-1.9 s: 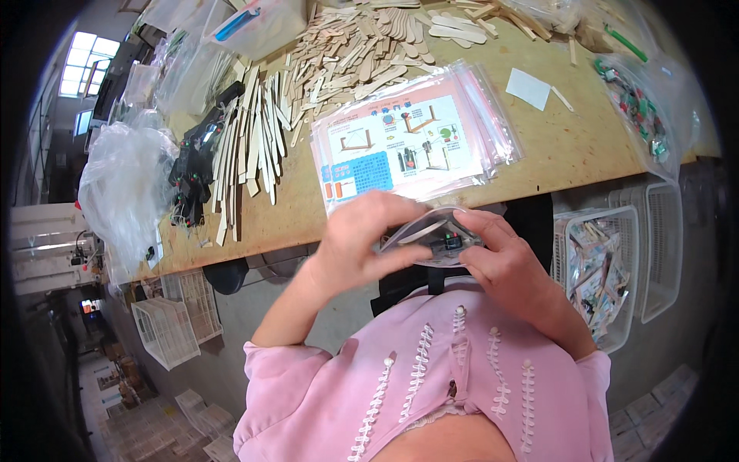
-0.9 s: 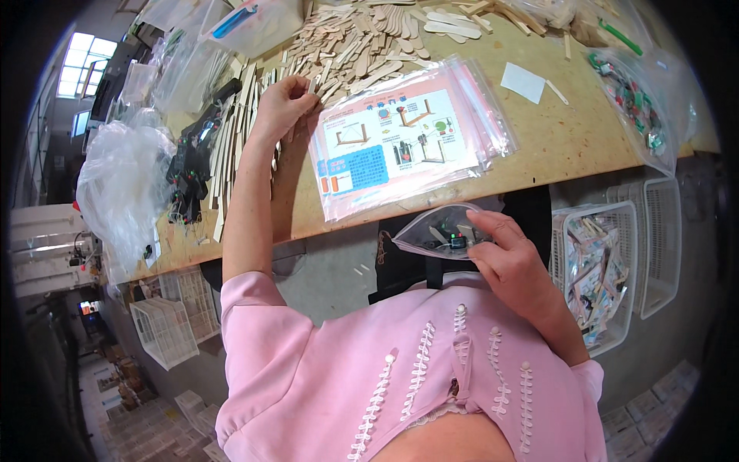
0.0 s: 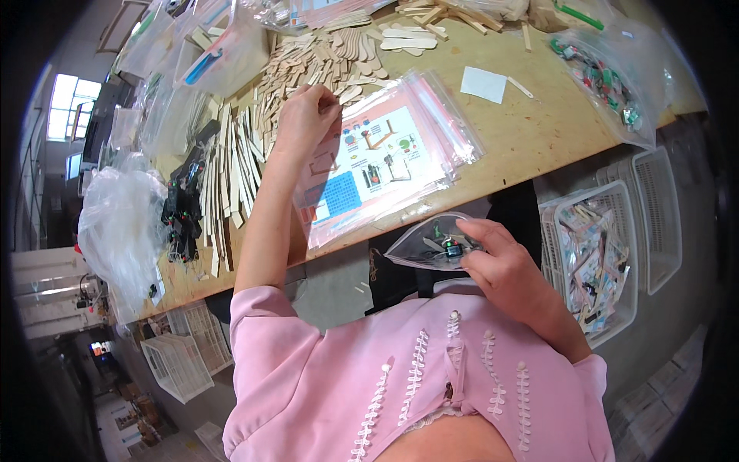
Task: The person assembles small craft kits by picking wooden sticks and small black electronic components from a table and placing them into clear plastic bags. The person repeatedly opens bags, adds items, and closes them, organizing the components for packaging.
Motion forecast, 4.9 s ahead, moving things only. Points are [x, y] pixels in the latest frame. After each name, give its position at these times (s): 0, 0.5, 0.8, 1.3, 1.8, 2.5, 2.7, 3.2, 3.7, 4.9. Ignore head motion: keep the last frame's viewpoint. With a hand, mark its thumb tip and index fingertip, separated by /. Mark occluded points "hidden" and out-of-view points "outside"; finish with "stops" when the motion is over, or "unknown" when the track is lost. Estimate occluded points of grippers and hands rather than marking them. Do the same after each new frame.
clear zip bag with instruction sheet: [434, 245] [446, 236] [449, 237] [450, 232] [512, 214] [539, 202] [536, 202] [546, 197] stops
bunch of short wooden sticks: hidden [317, 78] [327, 81] [404, 165] hidden hidden hidden hidden hidden hidden
left hand: [337, 106]/[332, 101] [319, 89]/[312, 92] [326, 97]/[314, 100] [413, 184]/[407, 176] [442, 63]/[453, 53] [537, 172]/[548, 147] [487, 14]/[487, 6] outside outside [568, 69]/[568, 69]
right hand: [476, 264]/[478, 261] [484, 257]/[487, 256] [485, 257]/[488, 257] [494, 255]/[496, 253] [541, 246]/[544, 243] [559, 235]/[559, 233] [559, 239]/[560, 236] [564, 229]/[566, 226] stops

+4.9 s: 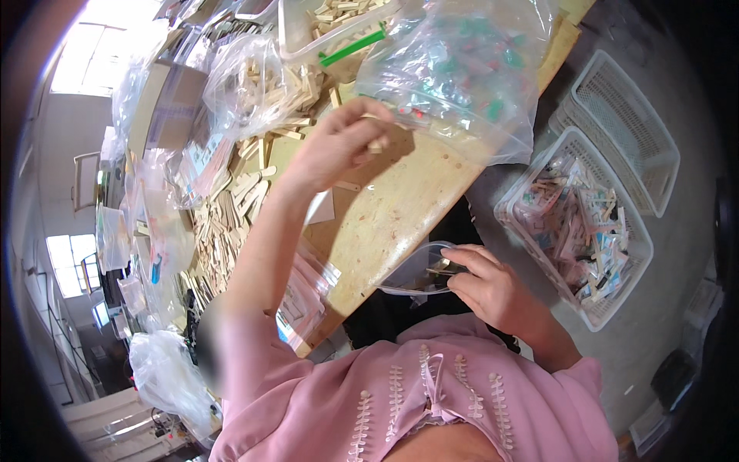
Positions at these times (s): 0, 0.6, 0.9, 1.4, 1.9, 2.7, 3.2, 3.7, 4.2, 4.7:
clear zip bag with instruction sheet: [419, 270] [408, 286] [388, 313] [359, 343] [336, 364] [405, 331] hidden hidden hidden hidden
clear zip bag with instruction sheet: [293, 303] [293, 303] [293, 303] [293, 303] [293, 303] [293, 303] [293, 303] [279, 305] [300, 323] [375, 317]
small wooden blocks: [376, 144] [361, 251] hidden hidden hidden hidden hidden hidden hidden hidden
small packet of green parts: hidden [408, 249] [388, 293] [361, 348] hidden hidden hidden hidden hidden hidden
left hand: [381, 119]/[387, 114] [394, 258]/[396, 238] [375, 313]/[368, 297] [346, 360]/[324, 321] [296, 358]/[310, 358] [373, 343]/[368, 345] [319, 299]/[306, 293] [313, 293]/[305, 293] [347, 356]/[337, 359] [386, 341]/[390, 339]
right hand: [459, 288]/[460, 284] [445, 309]/[446, 305] [424, 326]/[424, 323] [398, 360]/[391, 359] [371, 358]/[362, 346] [445, 290]/[439, 289] [631, 238]/[633, 231] [377, 302]/[384, 302] [334, 316]/[346, 318] [381, 330]/[391, 335]

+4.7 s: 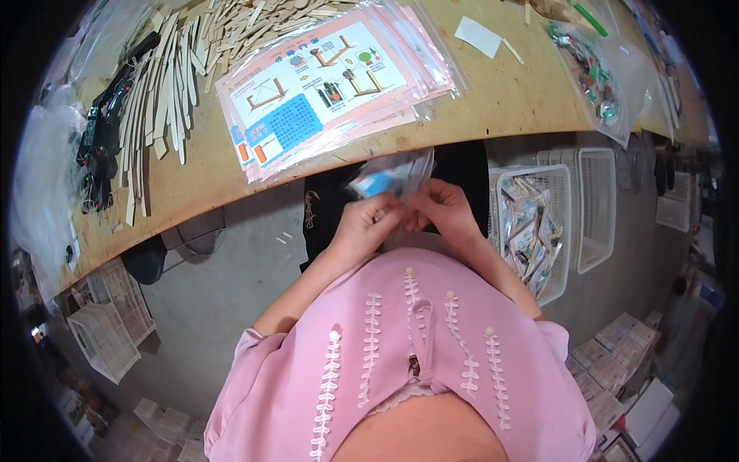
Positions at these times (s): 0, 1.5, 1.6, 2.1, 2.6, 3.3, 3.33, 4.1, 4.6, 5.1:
clear zip bag with instruction sheet: [393, 181] [379, 203] [388, 193] [389, 187] [364, 183] [372, 192] [377, 188] [362, 195] [355, 199] [354, 200]
black battery holder with red and green parts: hidden [68, 112] hidden hidden [125, 66] [323, 191] [346, 205] [349, 194] stops
wide flat wooden strip: hidden hidden hidden hidden hidden hidden hidden hidden [143, 164] [135, 95]
left hand: [403, 213]/[403, 214] [65, 123]/[62, 118] unknown
right hand: [408, 196]/[411, 209] [430, 208]/[425, 203] [433, 203]/[429, 197] [431, 204]/[432, 198] [406, 200]/[411, 194] [407, 208]/[415, 208] [405, 208]/[413, 208] [405, 210]/[405, 205] [401, 213]/[400, 211] [402, 214]/[402, 212]

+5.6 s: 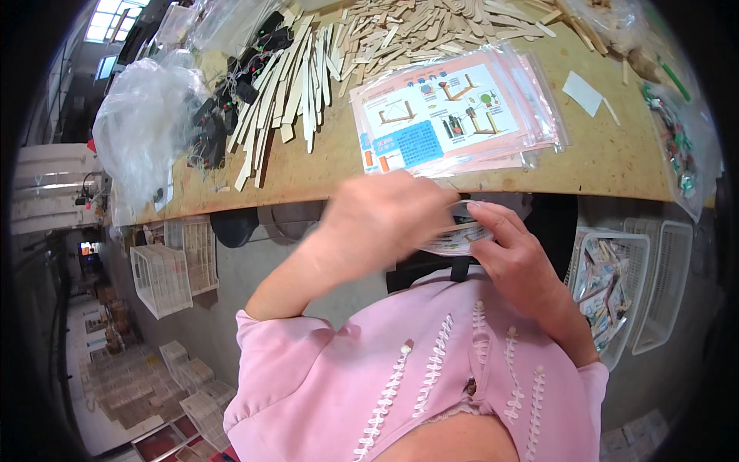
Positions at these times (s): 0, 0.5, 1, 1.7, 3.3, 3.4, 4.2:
clear zip bag with instruction sheet: [455, 231] [468, 223] [474, 220] [496, 218] [579, 220] stops
black battery holder with red and green parts: [457, 220] [463, 220] [477, 221] [496, 221] [575, 221] [576, 222] hidden
left hand: [413, 194]/[421, 179] [289, 111]/[285, 116] [448, 176]/[457, 170] [393, 55]/[395, 52] [597, 105]/[591, 81] [587, 71]/[578, 46] [609, 184]/[622, 177]
right hand: [487, 251]/[488, 248] [505, 249]/[507, 247] [506, 246]/[510, 246] [526, 248]/[532, 248] [588, 257]/[593, 255] [589, 258]/[594, 258] [583, 252]/[589, 246]

